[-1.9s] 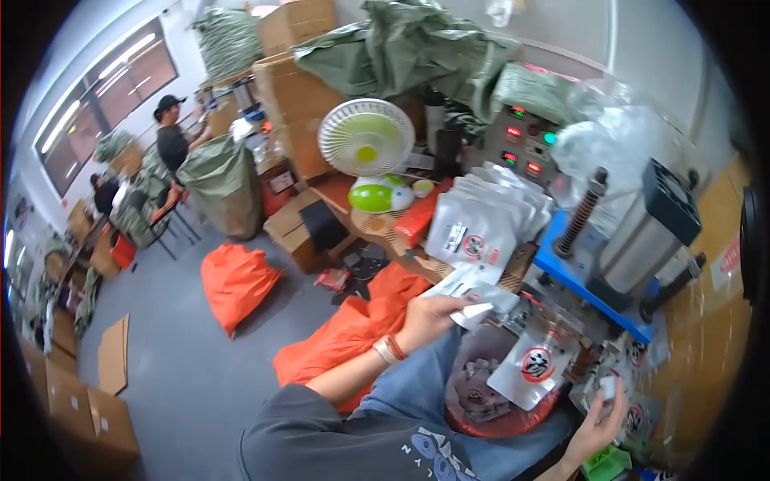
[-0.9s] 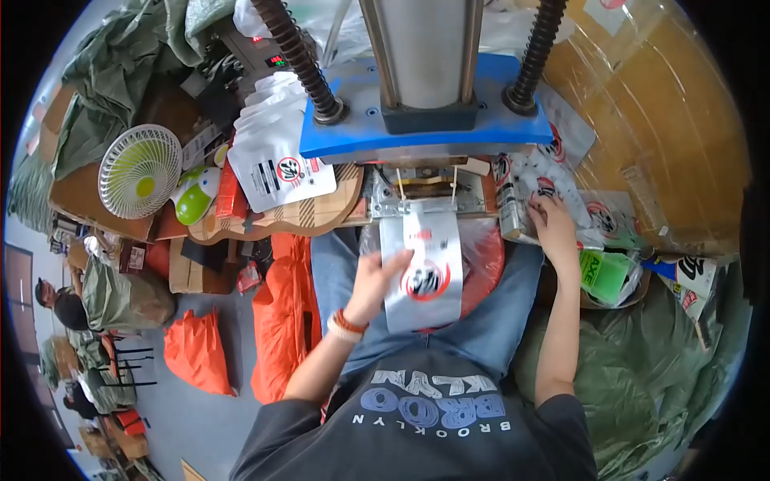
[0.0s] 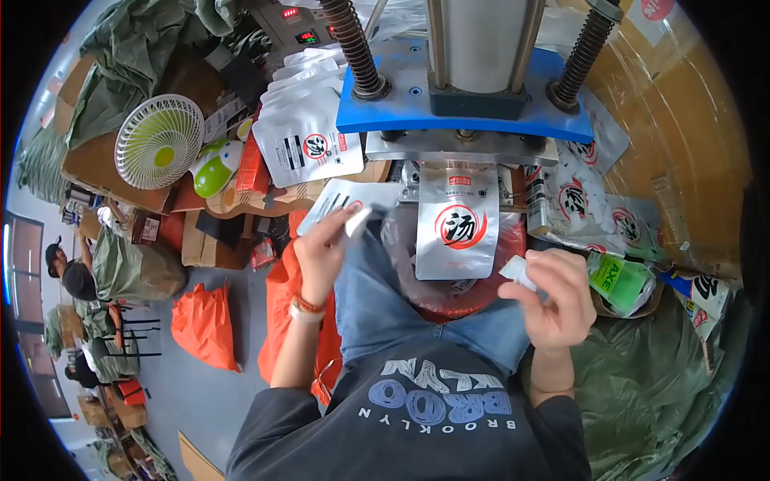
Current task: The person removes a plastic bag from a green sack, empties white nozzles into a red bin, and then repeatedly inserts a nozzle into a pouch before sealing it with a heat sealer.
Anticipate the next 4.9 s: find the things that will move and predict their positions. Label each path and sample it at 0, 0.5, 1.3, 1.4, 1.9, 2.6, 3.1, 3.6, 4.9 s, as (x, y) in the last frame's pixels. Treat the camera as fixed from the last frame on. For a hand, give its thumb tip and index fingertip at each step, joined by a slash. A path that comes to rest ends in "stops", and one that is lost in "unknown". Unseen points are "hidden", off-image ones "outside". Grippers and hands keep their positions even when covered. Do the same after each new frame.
silver printed pouch: (346, 204) (444, 260) (452, 237) (452, 237) (452, 237) hidden hidden hidden hidden
silver printed pouch: (310, 147) (310, 147) (333, 187) (333, 203) (435, 300) (462, 224) (462, 224) hidden hidden
silver printed pouch: hidden hidden (306, 148) (306, 148) (306, 148) (306, 148) (388, 242) (457, 242) (462, 242)
silver printed pouch: hidden hidden hidden hidden hidden hidden (311, 150) (311, 150) (447, 285)
white plastic nozzle: hidden hidden hidden (567, 246) (480, 337) hidden hidden hidden hidden
white plastic nozzle: hidden hidden hidden hidden hidden (558, 226) (448, 267) (462, 170) (472, 212)
left hand: (345, 233)/(351, 215) (447, 257)/(449, 251) (352, 225)/(344, 193) (340, 226)/(340, 207) (430, 307)/(439, 294) (362, 169)/(335, 140) (371, 263)/(391, 246) (449, 216)/(454, 216) (434, 280)/(440, 270)
right hand: (494, 279)/(517, 262) (483, 269)/(506, 221) (581, 231)/(582, 209) (571, 250)/(581, 225) (475, 333)/(491, 316) (558, 236)/(560, 220) (455, 294)/(469, 268) (551, 236)/(569, 197) (480, 299)/(495, 258)

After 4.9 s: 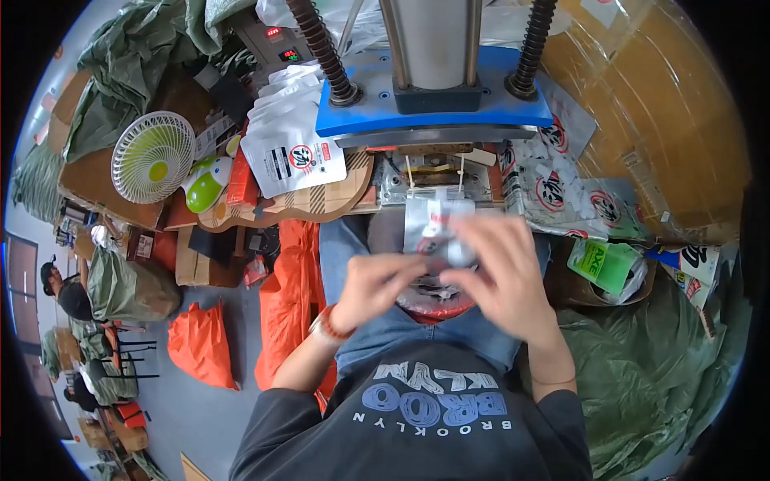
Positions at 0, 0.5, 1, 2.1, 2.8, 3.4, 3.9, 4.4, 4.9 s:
silver printed pouch: (421, 263) (437, 214) (431, 216) hidden hidden hidden hidden hidden hidden
silver printed pouch: (297, 156) (297, 156) (336, 206) (433, 212) (433, 212) hidden hidden hidden hidden
silver printed pouch: hidden hidden (292, 155) (292, 155) (398, 261) (435, 219) (504, 247) (504, 247) hidden
white plastic nozzle: hidden hidden (523, 213) hidden (430, 292) hidden hidden hidden hidden
left hand: (415, 270)/(420, 260) (414, 191)/(416, 187) (330, 239)/(335, 220) (365, 180)/(350, 161) (381, 285)/(396, 270) (421, 191)/(426, 192) (487, 331)/(593, 315) (479, 442)/(609, 320) (325, 149)/(297, 125)
right hand: (457, 279)/(465, 236) (537, 188)/(542, 172) (525, 213)/(526, 197) (524, 177)/(526, 155) (451, 313)/(432, 294) (542, 184)/(549, 172) (531, 188)/(539, 187) (551, 190)/(561, 183) (527, 169)/(537, 154)

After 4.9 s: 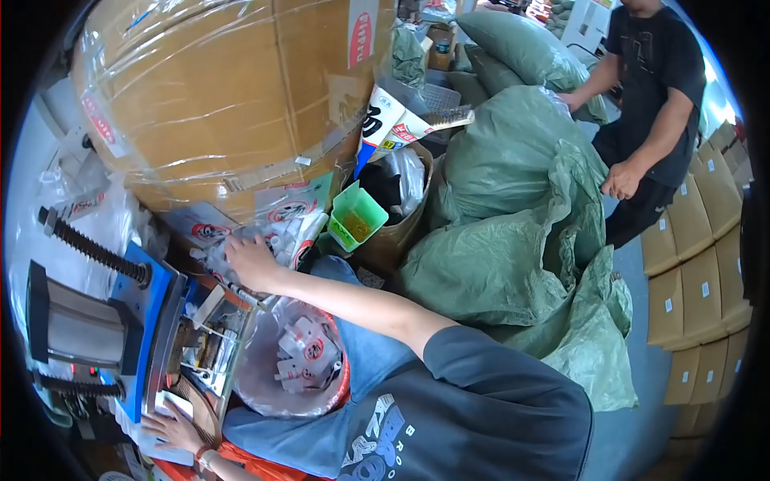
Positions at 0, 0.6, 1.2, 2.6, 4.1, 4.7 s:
silver printed pouch: (166, 427) (166, 427) (202, 419) (222, 408) (261, 406) (216, 382)
white plastic nozzle: hidden hidden (222, 309) (223, 388) (244, 386) hidden
left hand: (167, 403)/(142, 410) (165, 399)/(143, 408) (218, 441)/(204, 428) (238, 446)/(226, 435) (285, 407)/(284, 399) (218, 376)/(223, 370)
right hand: (235, 266)/(229, 249) (231, 268)/(233, 255) (223, 327)/(215, 309) (243, 400)/(226, 380) (258, 399)/(239, 381) (245, 292)/(242, 280)

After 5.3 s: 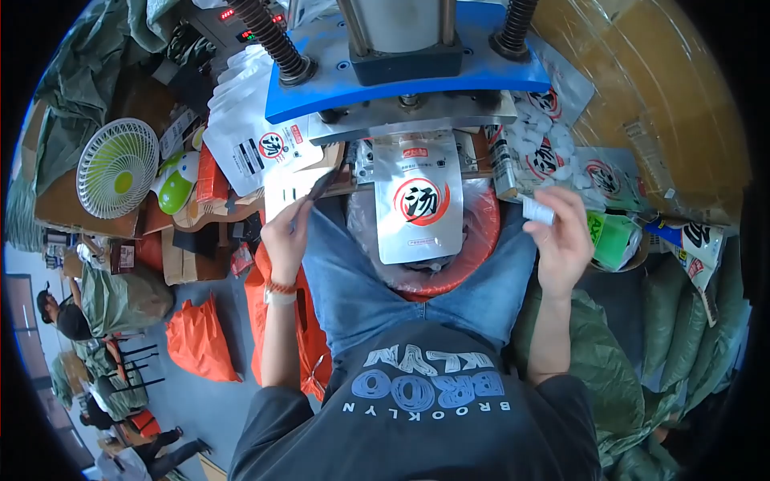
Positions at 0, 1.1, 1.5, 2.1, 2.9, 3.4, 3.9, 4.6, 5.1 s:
silver printed pouch: (298, 188) (411, 253) (423, 247) (397, 227) (414, 193) (423, 196) (545, 309) stops
white plastic nozzle: (538, 212) (454, 248) (462, 238) (461, 244) (411, 131) hidden hidden hidden hidden
green woven sack: (596, 349) (596, 349) (596, 349) (596, 349) (596, 349) (596, 349) (596, 349) (630, 403) (666, 400)
green woven sack: hidden hidden hidden hidden hidden hidden outside (550, 461) (562, 443)
left hand: (306, 214)/(304, 195) (417, 267)/(429, 249) (418, 257)/(428, 240) (394, 261)/(412, 239) (402, 166)/(408, 165) (384, 170)/(386, 170) (531, 358)/(551, 337) (613, 336)/(610, 334) (672, 336)/(672, 337)
right hand: (525, 223)/(538, 198) (452, 275)/(455, 253) (464, 253)/(469, 230) (477, 266)/(476, 248) (521, 216)/(523, 200) (536, 255)/(535, 245) outside (614, 460)/(615, 462) (616, 467)/(614, 472)

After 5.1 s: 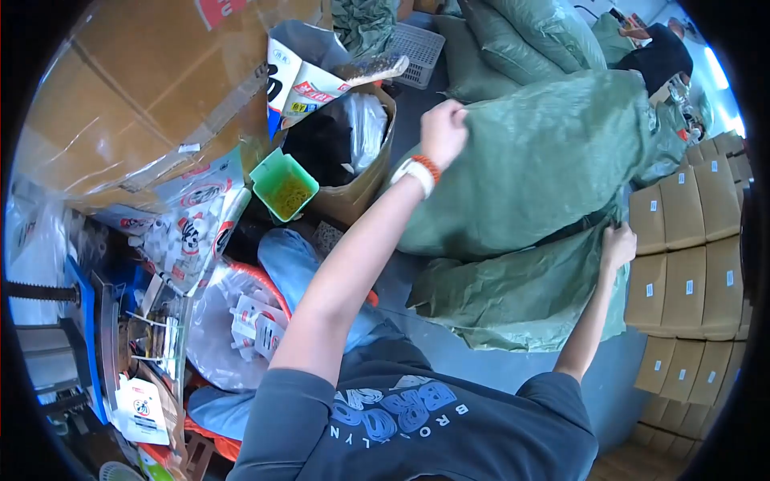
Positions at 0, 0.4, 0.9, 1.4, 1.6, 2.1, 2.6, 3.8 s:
green woven sack: (529, 162) (494, 190) (493, 189) (495, 149) (485, 148) (496, 145) (482, 156) (472, 163)
green woven sack: (529, 295) (514, 288) stops
left hand: (457, 117)/(459, 117) (473, 162)/(463, 122) (427, 206)/(445, 180) (443, 143)/(469, 88) (432, 110)/(446, 54) (432, 120)/(457, 70) (425, 198)/(452, 162) (228, 382)/(215, 381)
right hand: (614, 223)/(618, 227) (522, 202)/(520, 157) (454, 203)/(446, 195) (521, 137)/(511, 132) (451, 192)/(442, 185) (522, 106)/(528, 93) (446, 230)/(447, 203) (255, 290)/(244, 264)

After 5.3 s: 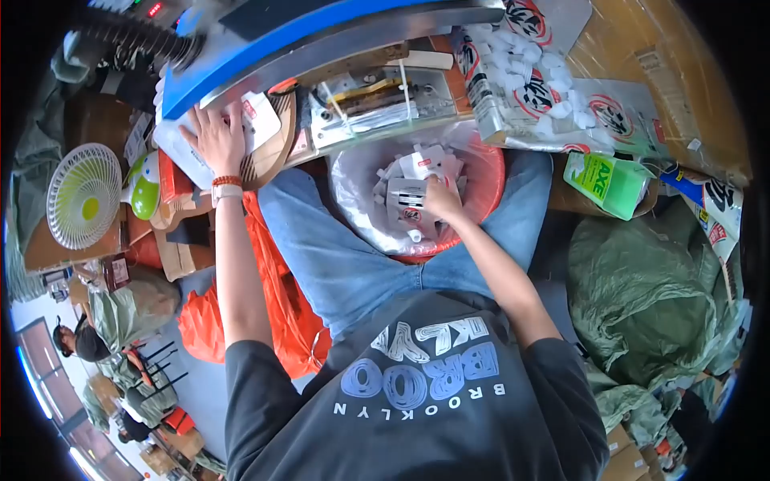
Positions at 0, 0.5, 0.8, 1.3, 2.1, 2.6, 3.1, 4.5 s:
silver printed pouch: (411, 202) (409, 205) (408, 227) (428, 244) (428, 213) (428, 213) (428, 213) hidden
silver printed pouch: (220, 135) (220, 135) (220, 135) (220, 135) (220, 135) (220, 135) (247, 157) (381, 156)
white plastic nozzle: hidden (411, 238) (458, 213) (478, 199) hidden hidden hidden hidden
white plastic nozzle: hidden hidden hidden hidden hidden hidden (549, 83) (355, 79)
left hand: (235, 105)/(213, 99) (230, 103)/(205, 87) (230, 102)/(205, 87) (223, 125)/(209, 115) (345, 197)/(315, 165) (278, 182)/(237, 161) (256, 184)/(254, 169) (363, 138)/(373, 136)
right hand: (423, 200)/(427, 183) (407, 254)/(403, 219) (442, 247)/(434, 217) (475, 252)/(456, 221) (513, 181)/(527, 149) (521, 83)/(521, 66) (538, 77)/(552, 71) (550, 110)/(544, 86)

